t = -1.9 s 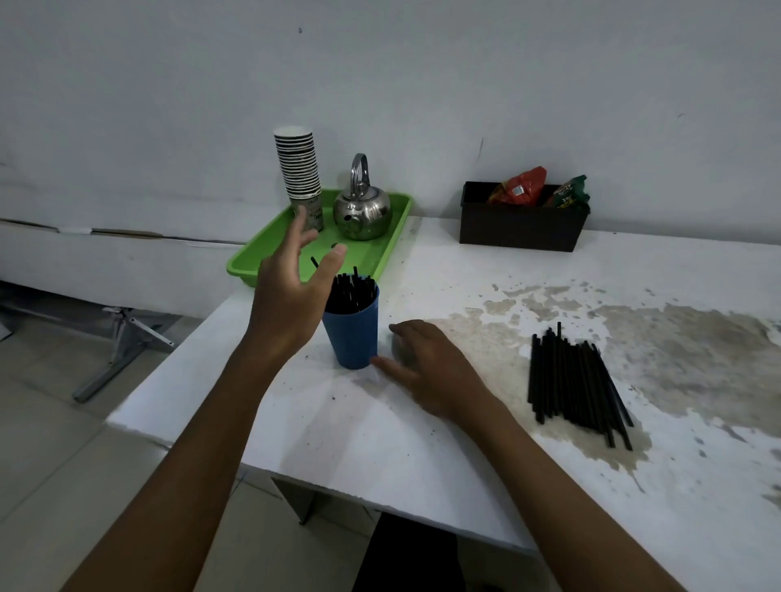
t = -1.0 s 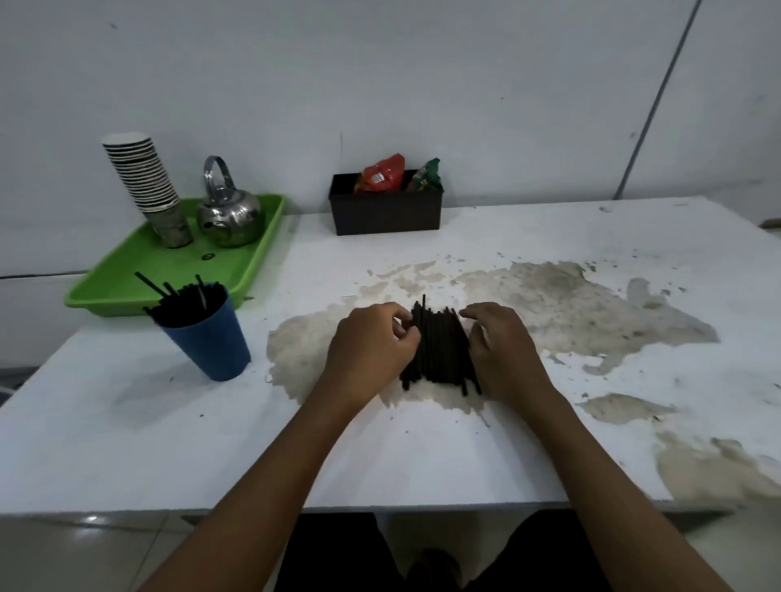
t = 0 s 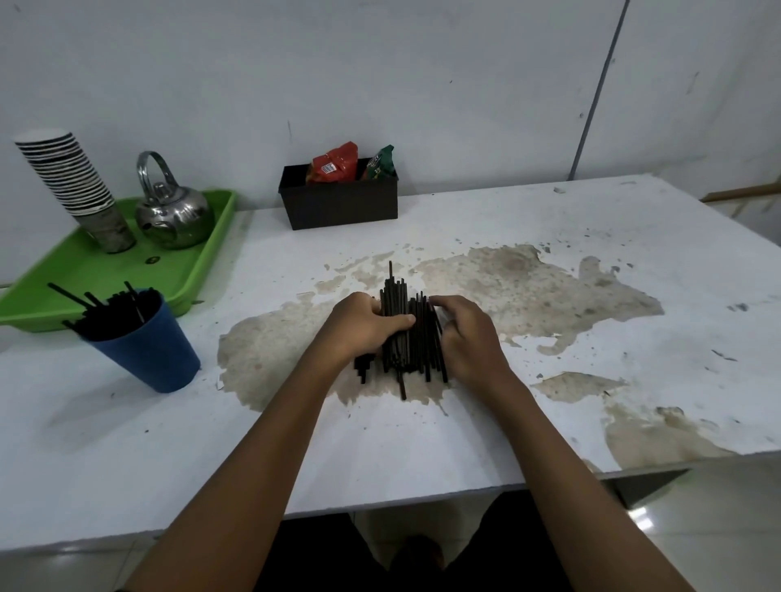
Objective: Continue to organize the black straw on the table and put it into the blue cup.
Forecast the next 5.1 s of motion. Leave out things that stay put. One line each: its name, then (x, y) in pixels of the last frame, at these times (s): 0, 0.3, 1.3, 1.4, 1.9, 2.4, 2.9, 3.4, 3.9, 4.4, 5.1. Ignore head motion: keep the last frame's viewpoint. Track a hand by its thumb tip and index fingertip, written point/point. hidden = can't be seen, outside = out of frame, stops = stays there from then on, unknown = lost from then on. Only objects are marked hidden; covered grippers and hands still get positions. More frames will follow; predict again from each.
bunch of black straws: (394, 322) (356, 311) (325, 261) (324, 260) (320, 258) (319, 262) (327, 267) (325, 267) (308, 272) (267, 284) (14, 218)
left hand: (416, 316)/(393, 330) (371, 292)/(371, 310) (328, 266)/(340, 265) (327, 262)/(341, 259) (323, 259)/(339, 262) (334, 258)/(339, 260) (339, 264)/(345, 258) (338, 258)/(342, 244) (329, 255)/(330, 247) (277, 261)/(296, 262) (7, 170)/(69, 183)
right hand: (450, 323)/(425, 300) (441, 311)/(418, 281) (337, 239)/(328, 213) (335, 242)/(324, 216) (336, 238)/(324, 209) (333, 254)/(314, 220) (324, 249)/(319, 212) (329, 238)/(317, 222) (325, 243)/(307, 225) (332, 250)/(310, 241) (133, 396)/(181, 328)

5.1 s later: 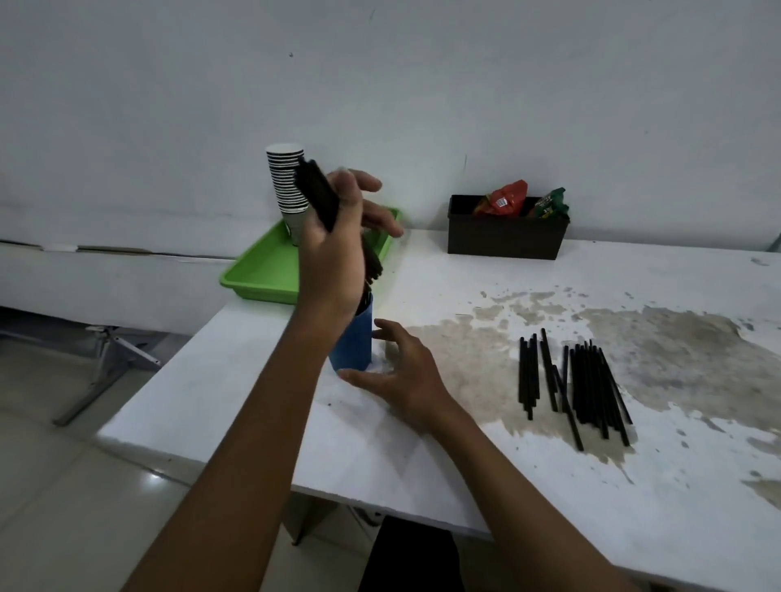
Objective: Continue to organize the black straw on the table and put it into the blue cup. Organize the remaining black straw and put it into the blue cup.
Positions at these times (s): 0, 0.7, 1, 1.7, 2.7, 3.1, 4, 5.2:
bunch of black straws: (332, 214) (288, 242) (314, 260) (310, 250) (320, 260) (316, 266) (345, 290) hidden
left hand: (344, 178)/(375, 193) (278, 202)/(314, 215) (310, 215)/(342, 232) (310, 210)/(346, 229) (316, 218)/(352, 239) (313, 225)/(343, 243) (337, 250)/(374, 267) (533, 344)/(527, 345)
right hand: (338, 372)/(371, 322) (340, 361)/(366, 332) (341, 360)/(368, 330) (343, 357)/(370, 328) (342, 359)/(369, 329) (344, 357)/(370, 329) (345, 358)/(371, 329) (585, 369)/(565, 344)

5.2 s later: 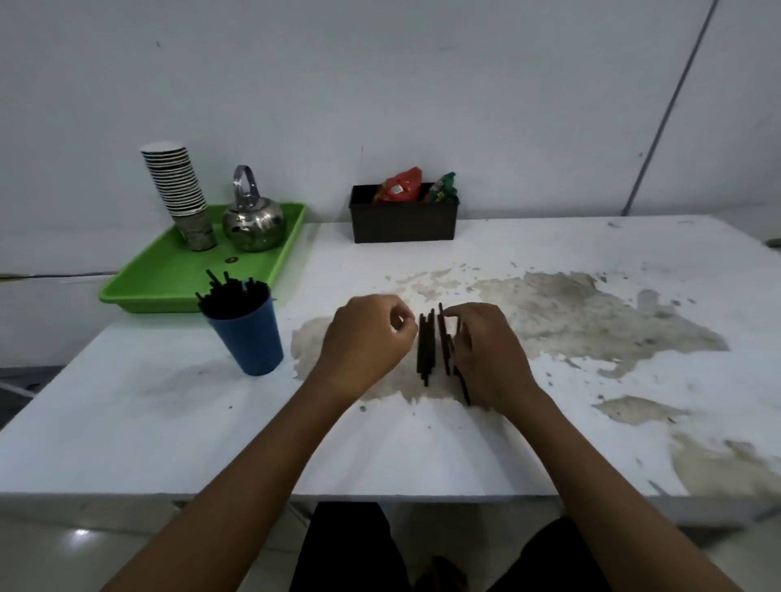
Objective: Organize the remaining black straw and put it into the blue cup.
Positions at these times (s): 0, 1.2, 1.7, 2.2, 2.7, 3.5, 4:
bunch of black straws: (433, 347) (487, 346) (468, 332) (391, 270) (397, 299) (392, 308) (368, 305)
left hand: (414, 316)/(412, 318) (500, 338)/(475, 333) (479, 320)/(463, 336) (397, 272)/(408, 280) (403, 302)/(411, 296) (420, 306)/(419, 297) (386, 288)/(401, 284)
right hand: (465, 332)/(449, 313) (530, 348)/(514, 328) (541, 357)/(513, 322) (488, 319)/(458, 285) (432, 292)/(399, 246) (425, 306)/(383, 263) (446, 307)/(402, 268)

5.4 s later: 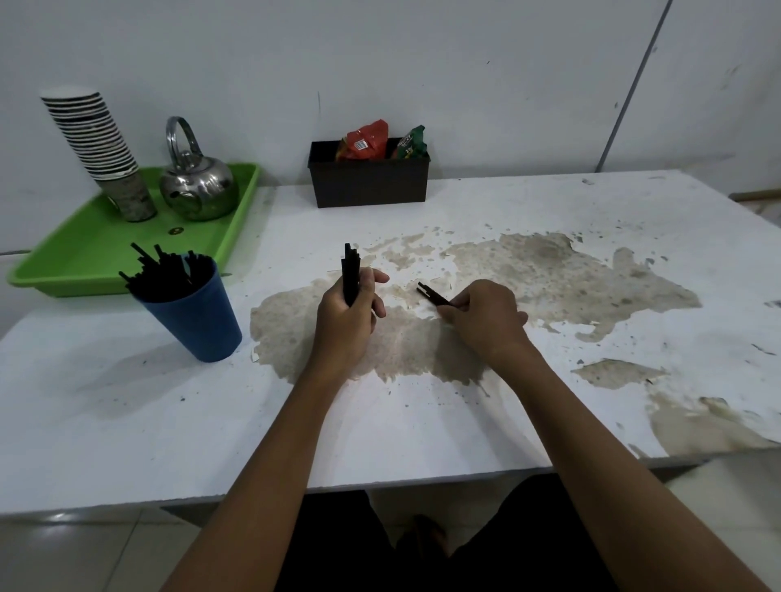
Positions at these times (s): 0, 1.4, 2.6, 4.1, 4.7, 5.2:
bunch of black straws: (350, 278) (344, 281) (348, 280) outside (20, 250) (9, 248)
small bunch of black straws: (447, 304) (455, 266) (433, 267) (147, 199) (158, 232) (158, 184)
left hand: (366, 267)/(386, 280) (361, 269)/(381, 282) (365, 267)/(384, 282) (3, 202)/(27, 211) (29, 206)/(58, 215) (19, 203)/(46, 217)
right hand: (443, 305)/(451, 318) (460, 264)/(444, 276) (430, 279)/(417, 281) (183, 195)/(161, 195) (181, 239)/(169, 250) (187, 173)/(165, 177)

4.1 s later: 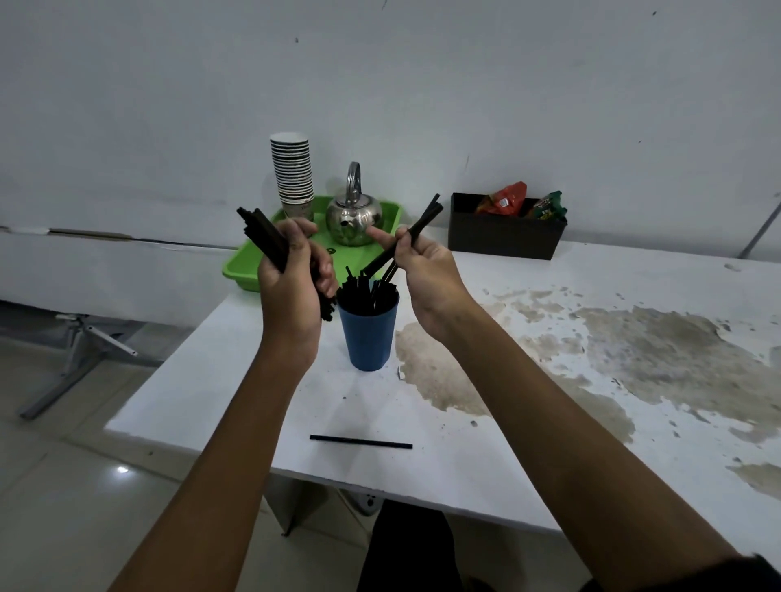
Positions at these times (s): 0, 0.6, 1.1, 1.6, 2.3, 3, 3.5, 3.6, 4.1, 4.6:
bunch of black straws: (284, 259) (296, 261) (291, 260) (291, 261) (292, 262) (294, 265) (290, 270) stops
small bunch of black straws: (402, 242) (392, 265) (411, 231) (389, 253) (380, 257) (369, 294) hidden hidden hidden hidden
left hand: (297, 228)/(315, 237) (308, 231)/(327, 241) (304, 229)/(321, 242) (303, 230)/(320, 243) (299, 232)/(319, 242) (305, 238)/(324, 247) (298, 240)/(319, 248) (296, 241)/(317, 250) (301, 244)/(321, 254) (299, 247)/(322, 256)
right hand: (397, 236)/(384, 234) (385, 269)/(369, 275) (403, 219)/(388, 221) (383, 245)/(371, 247) (368, 258)/(359, 261) (375, 279)/(358, 267) (375, 267)/(353, 255) (381, 265)/(357, 258) (395, 303)/(373, 292) (408, 309)/(412, 302)

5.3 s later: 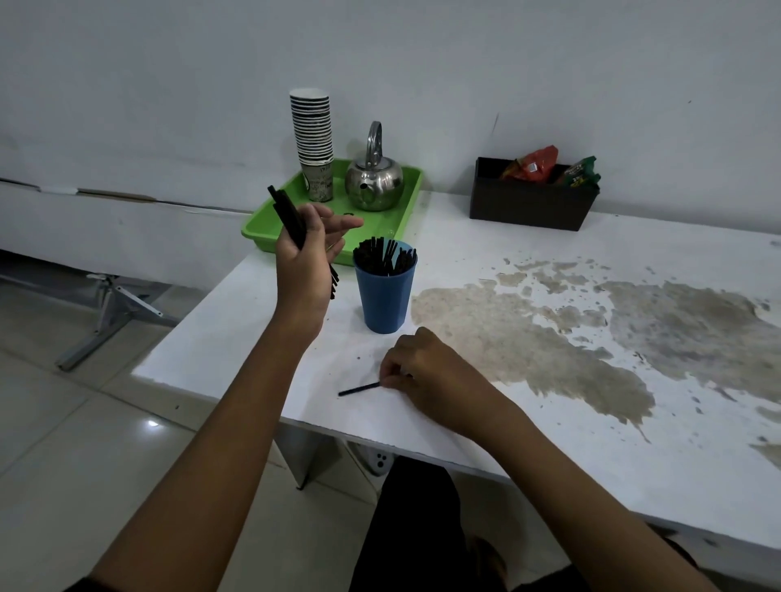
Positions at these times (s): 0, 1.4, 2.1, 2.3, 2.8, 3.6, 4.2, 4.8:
bunch of black straws: (300, 234) (362, 185) (376, 208) (382, 229) (390, 251) hidden hidden hidden
single black straw: (378, 385) (403, 240) hidden hidden hidden hidden hidden hidden
left hand: (307, 204)/(330, 216) (368, 148)/(401, 166) (387, 175)/(423, 190) (411, 205)/(437, 215) (425, 213)/(412, 196) (412, 242)/(421, 220) (422, 273)/(433, 217) (415, 261)/(410, 213)
right hand: (383, 376)/(383, 378) (408, 241)/(402, 245) (380, 291)/(406, 242) (381, 292)/(421, 242) (389, 287)/(426, 238) (378, 302)/(399, 275) stops

